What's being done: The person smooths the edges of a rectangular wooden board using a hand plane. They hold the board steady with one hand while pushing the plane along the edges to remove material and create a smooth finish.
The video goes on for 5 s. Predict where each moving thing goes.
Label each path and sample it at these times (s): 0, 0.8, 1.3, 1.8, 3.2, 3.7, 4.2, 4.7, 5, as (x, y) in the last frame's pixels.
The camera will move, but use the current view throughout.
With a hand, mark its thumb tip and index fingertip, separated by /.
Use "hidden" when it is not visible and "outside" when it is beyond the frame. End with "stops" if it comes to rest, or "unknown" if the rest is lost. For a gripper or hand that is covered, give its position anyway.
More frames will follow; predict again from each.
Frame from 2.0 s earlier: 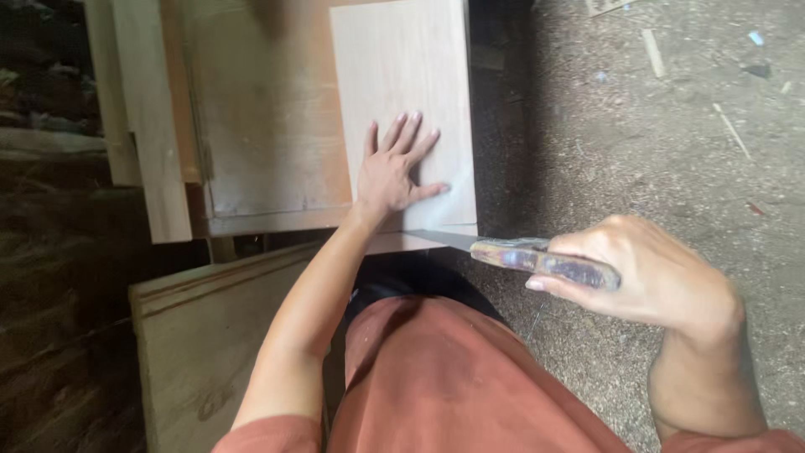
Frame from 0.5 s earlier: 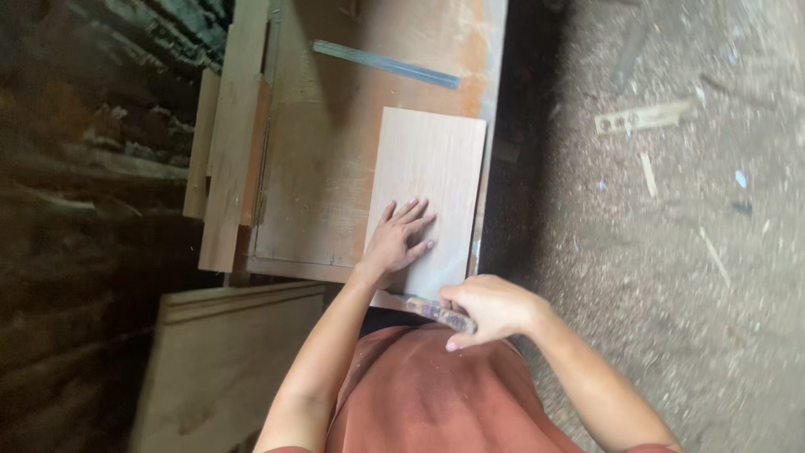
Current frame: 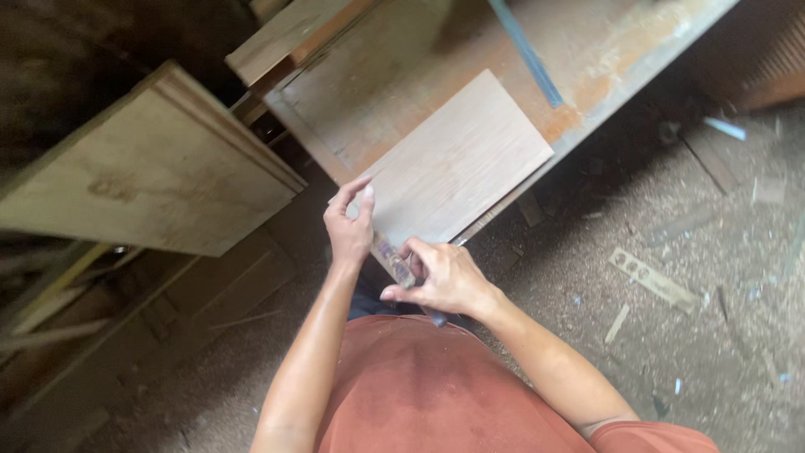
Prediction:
hand saw with worn wooden handle: (390, 258) (396, 269) (384, 267) (363, 271) (374, 265) (372, 266) (374, 268) (380, 270) (369, 266)
pale rectangular wooden board: (447, 170) (433, 192) (432, 174) (408, 176) (403, 168) (408, 174) stops
left hand: (369, 191)/(368, 180) (424, 286)/(408, 273) (416, 274)/(405, 274) (395, 274)/(395, 281) (416, 268)/(415, 278) (407, 269)/(407, 277) (411, 272)/(411, 280) (424, 282)/(421, 289) (404, 269)/(403, 276)
right hand: (385, 298)/(409, 260) (422, 289)/(410, 260) (387, 235)/(359, 205) (361, 230)/(335, 204) stops

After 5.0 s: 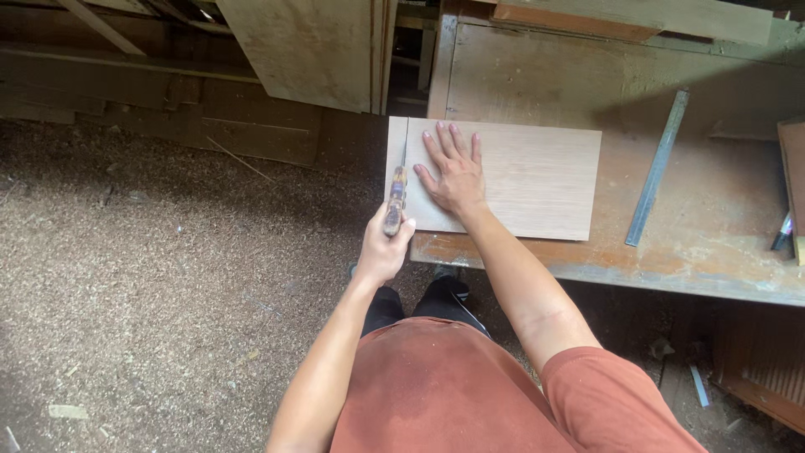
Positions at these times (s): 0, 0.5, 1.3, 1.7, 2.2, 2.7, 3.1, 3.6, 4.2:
hand saw with worn wooden handle: (398, 190) (399, 186) (393, 216) (397, 211) (396, 203) (392, 195) (397, 224) (397, 199) (394, 215)
left hand: (412, 222)/(406, 225) (414, 216)/(408, 218) (408, 245)/(400, 250) (415, 244)/(407, 249) (410, 234)/(403, 237) (410, 228)/(402, 231) (411, 254)/(402, 258) (413, 233)/(406, 236) (404, 252)/(396, 251)
right hand: (417, 167)/(426, 132) (417, 169)/(425, 132) (414, 171)/(423, 134) (415, 175)/(428, 139) (408, 191)/(425, 149) (413, 183)/(423, 149) (420, 170)/(432, 135) (418, 170)/(429, 137) (422, 161)/(437, 129)

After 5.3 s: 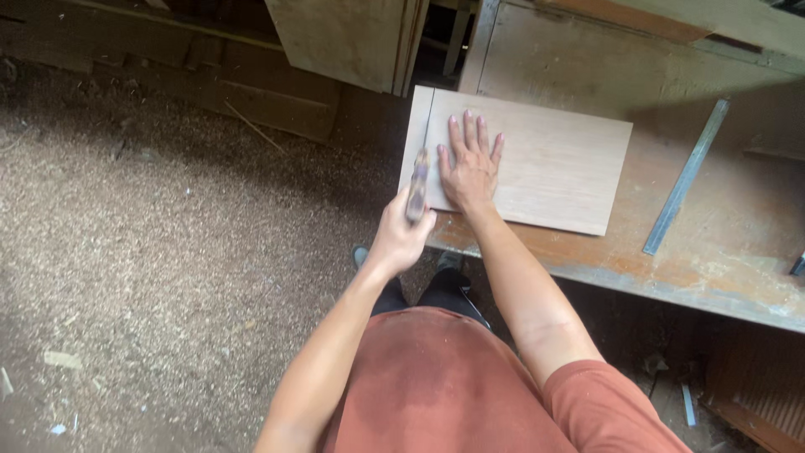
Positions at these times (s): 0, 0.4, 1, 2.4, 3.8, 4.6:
left hand: (429, 213)/(424, 210) (431, 209)/(426, 206) (414, 224)/(409, 220) (427, 220)/(425, 216) (423, 228)/(421, 223) (431, 202)/(429, 197)

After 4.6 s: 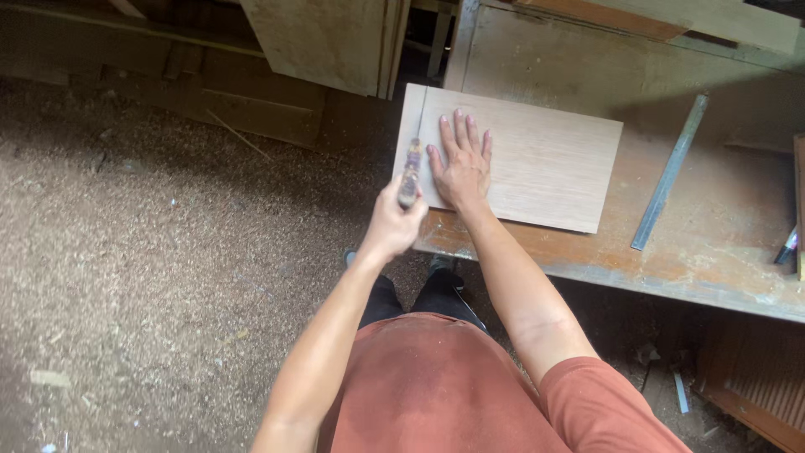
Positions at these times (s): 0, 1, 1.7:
hand saw with worn wooden handle: (413, 164) (413, 210) (415, 208)
left hand: (421, 202)/(418, 198) (424, 263)/(418, 254) (422, 253)/(418, 246)

